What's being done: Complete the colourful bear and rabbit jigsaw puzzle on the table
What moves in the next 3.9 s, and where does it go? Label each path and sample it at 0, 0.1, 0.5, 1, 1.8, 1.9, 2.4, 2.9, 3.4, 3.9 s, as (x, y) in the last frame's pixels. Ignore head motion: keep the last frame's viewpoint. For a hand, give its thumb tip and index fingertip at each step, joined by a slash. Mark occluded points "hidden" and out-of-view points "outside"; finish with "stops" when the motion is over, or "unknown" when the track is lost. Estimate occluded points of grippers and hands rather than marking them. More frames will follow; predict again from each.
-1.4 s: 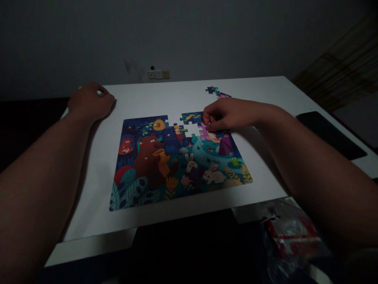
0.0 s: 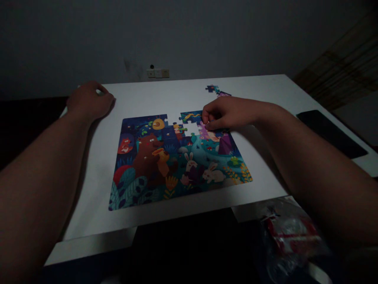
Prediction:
dark blue jigsaw piece: (208, 123) (208, 123) (208, 118) (207, 111) (206, 116) (206, 116) (205, 115) (231, 59) (228, 69) (213, 119)
right hand: (207, 132)/(212, 127) (207, 132)/(211, 127) (207, 125)/(211, 123) (202, 108)/(200, 104) (209, 123)/(200, 116) (209, 123)/(200, 115) (208, 122)/(200, 115) (232, 55)/(230, 53) (220, 77)/(224, 69) (217, 125)/(214, 122)

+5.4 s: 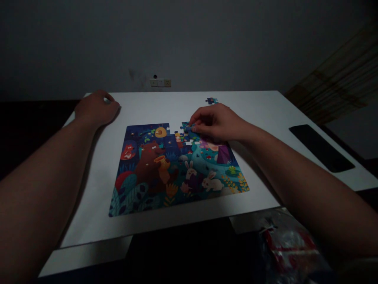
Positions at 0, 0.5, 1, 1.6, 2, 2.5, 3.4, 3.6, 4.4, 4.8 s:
dark blue jigsaw piece: (191, 129) (190, 133) (190, 133) (192, 131) (191, 121) (187, 131) (203, 117) (182, 122) (171, 127) (171, 129)
right hand: (192, 131)/(191, 127) (194, 136)/(188, 133) (196, 135)/(187, 132) (194, 134)/(188, 128) (192, 127)/(190, 113) (192, 128)/(185, 126) (203, 119)/(200, 113) (185, 122)/(182, 116) (178, 124)/(169, 122) (179, 128)/(171, 125)

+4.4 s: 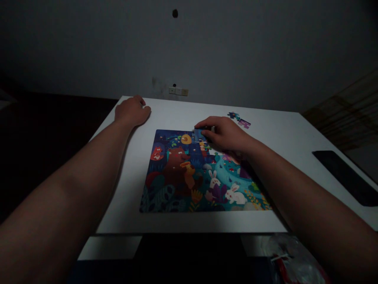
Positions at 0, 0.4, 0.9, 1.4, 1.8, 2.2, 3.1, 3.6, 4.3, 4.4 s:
pink and purple jigsaw piece: (243, 124) (243, 124) (241, 126) (239, 127) (234, 133) (227, 143) (242, 146) stops
right hand: (204, 133)/(195, 130) (204, 136)/(196, 133) (233, 116)/(232, 115) (242, 132)/(240, 127) (237, 132)/(231, 127) (228, 143)/(220, 142) (248, 146)/(239, 146) (245, 147)/(237, 145) stops

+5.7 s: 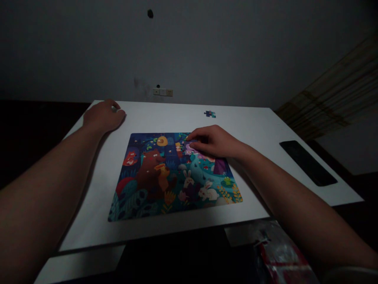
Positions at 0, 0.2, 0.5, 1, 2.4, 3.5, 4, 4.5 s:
pink and purple jigsaw piece: (190, 148) (190, 147) (193, 142) (191, 146) (214, 146) (213, 145) (209, 140) (209, 140)
right hand: (192, 148)/(185, 144) (194, 148)/(183, 139) (197, 141)/(190, 135) (195, 144)/(192, 140) (217, 143)/(212, 143) (214, 146)/(211, 140) unknown

